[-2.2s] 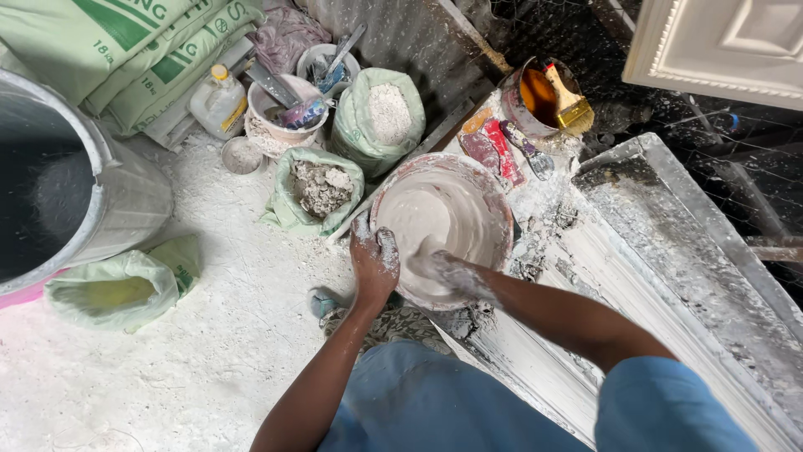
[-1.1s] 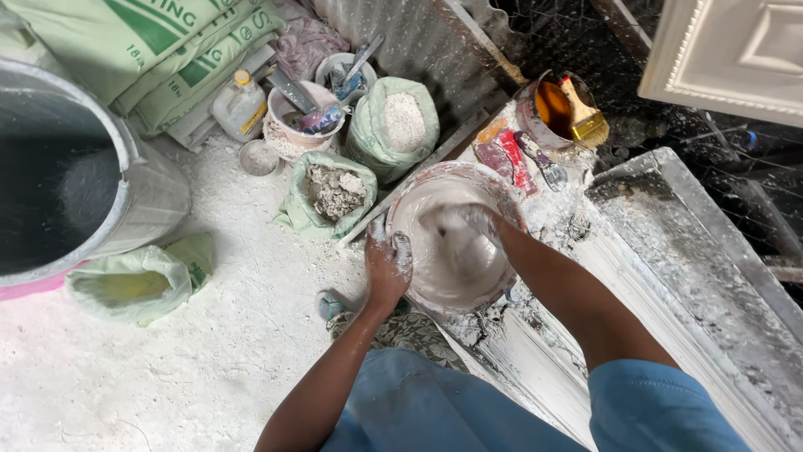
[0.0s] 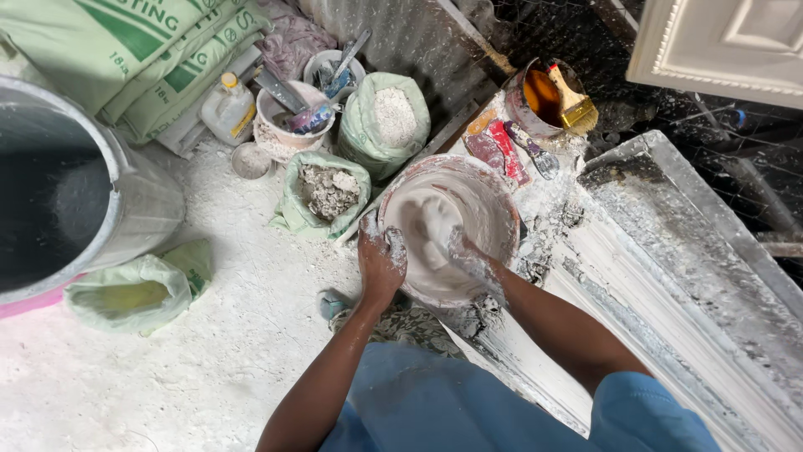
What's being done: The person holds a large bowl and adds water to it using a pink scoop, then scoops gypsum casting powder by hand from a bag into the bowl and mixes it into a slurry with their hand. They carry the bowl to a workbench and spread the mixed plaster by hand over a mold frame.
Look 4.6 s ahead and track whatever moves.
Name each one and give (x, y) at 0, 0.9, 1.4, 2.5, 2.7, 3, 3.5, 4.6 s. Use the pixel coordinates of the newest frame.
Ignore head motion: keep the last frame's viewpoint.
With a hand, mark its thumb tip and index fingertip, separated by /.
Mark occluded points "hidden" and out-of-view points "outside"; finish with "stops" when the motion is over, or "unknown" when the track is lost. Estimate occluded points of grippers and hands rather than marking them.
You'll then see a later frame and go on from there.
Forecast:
orange plaster-coated bucket: (447, 231) (427, 219) (432, 236) (462, 266) (462, 269) (461, 272) (467, 268) (651, 407)
left hand: (401, 243)/(366, 215) (378, 224)/(352, 200) (379, 226)/(371, 219) (451, 281)/(459, 268) (453, 281)/(464, 268) (460, 282)/(474, 269) (469, 284)/(478, 272) (679, 451)/(704, 448)
right hand: (418, 231)/(420, 216) (496, 214)/(504, 214) (480, 231)/(484, 238) (482, 267)/(475, 269) (482, 270)/(475, 274) (478, 271)/(472, 277) (482, 273)/(479, 282) (630, 393)/(623, 397)

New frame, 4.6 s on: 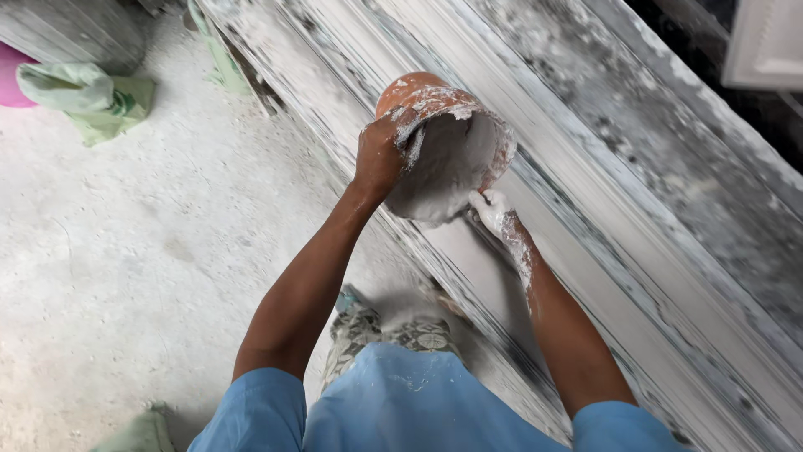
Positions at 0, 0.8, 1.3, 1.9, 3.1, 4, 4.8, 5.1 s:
orange plaster-coated bucket: (443, 148) (667, 391) outside outside outside (454, 117) outside outside
left hand: (413, 130)/(425, 106) (681, 428)/(704, 418) outside outside outside (368, 80)/(363, 94) outside outside
right hand: (468, 190)/(466, 202) (667, 404)/(658, 403) outside outside outside (542, 150)/(528, 158) (422, 36)/(427, 27) (397, 41)/(406, 38)

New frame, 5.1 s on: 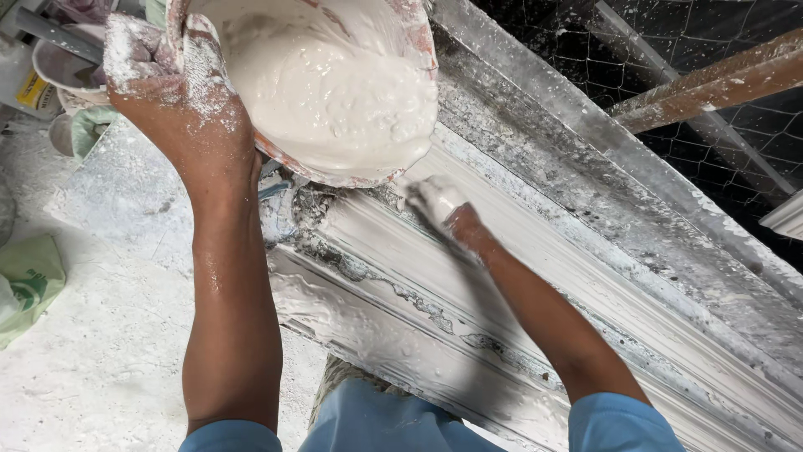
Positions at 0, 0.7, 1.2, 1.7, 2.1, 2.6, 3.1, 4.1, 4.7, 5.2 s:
orange plaster-coated bucket: (314, 75) (348, 72) (365, 59) (439, 88) (610, 213) (778, 357) outside outside outside outside
left hand: (198, 39)/(164, 31) (306, 39)/(290, 3) (345, 67)/(341, 37) (460, 162)/(476, 145) (651, 314)/(680, 313) outside outside outside outside outside
right hand: (408, 196)/(414, 185) (422, 101)/(422, 107) (422, 104)/(420, 108) (465, 145)/(462, 139) (597, 240)/(592, 232) (739, 341)/(733, 336) (790, 395)/(784, 392) outside outside outside

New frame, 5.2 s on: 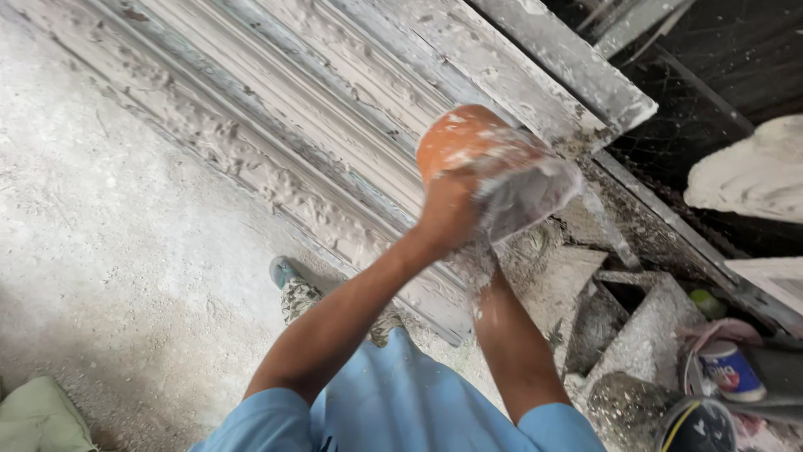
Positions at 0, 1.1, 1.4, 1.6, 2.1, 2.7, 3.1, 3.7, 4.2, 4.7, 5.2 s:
orange plaster-coated bucket: (493, 173) outside outside outside outside outside outside outside stops
left hand: (489, 192)/(504, 169) outside outside outside outside outside outside outside outside outside outside
right hand: (441, 188)/(437, 196) (373, 90)/(361, 84) (257, 5)/(241, 3) outside outside outside outside outside outside outside outside

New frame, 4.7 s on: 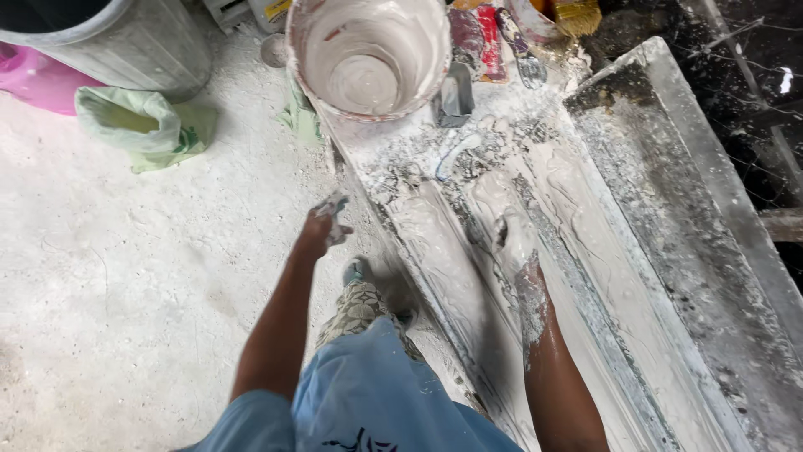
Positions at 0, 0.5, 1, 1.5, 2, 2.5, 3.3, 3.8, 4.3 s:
small blue-grey scraper: hidden hidden hidden hidden (340, 175) (350, 184) (303, 181) (273, 179) (406, 172)
left hand: (335, 196)/(344, 190) (356, 179)/(367, 182) (353, 180)/(373, 182) (350, 151)/(367, 152) (333, 164)/(347, 157) (340, 166)/(359, 164) (342, 158)/(362, 159) (287, 179)/(282, 179) (408, 203)/(407, 185)
right hand: (513, 213)/(505, 228) (492, 203)/(483, 217) (500, 230)/(486, 248) (487, 228)/(473, 249) (497, 229)/(483, 248) (498, 236)/(482, 253) (499, 248)/(483, 266) (510, 256)/(507, 249) (502, 211)/(509, 203)

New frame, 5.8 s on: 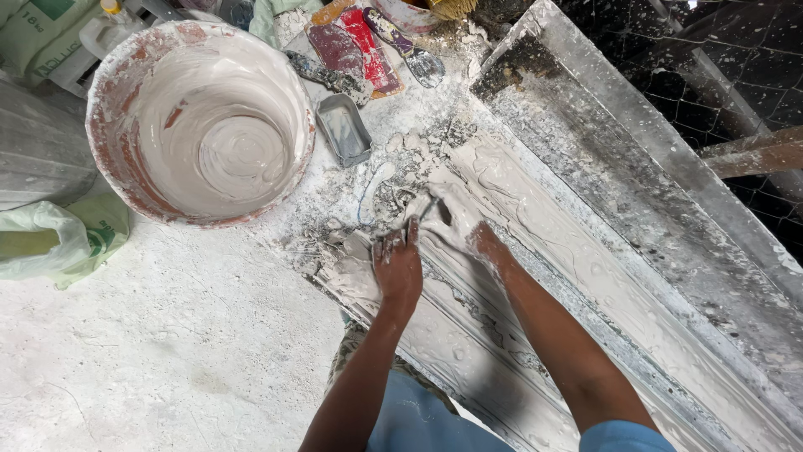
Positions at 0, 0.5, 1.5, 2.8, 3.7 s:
left hand: (407, 243)/(412, 217) (403, 241)/(407, 215) (410, 249)/(408, 224) (398, 240)/(401, 215) (397, 233)/(396, 226)

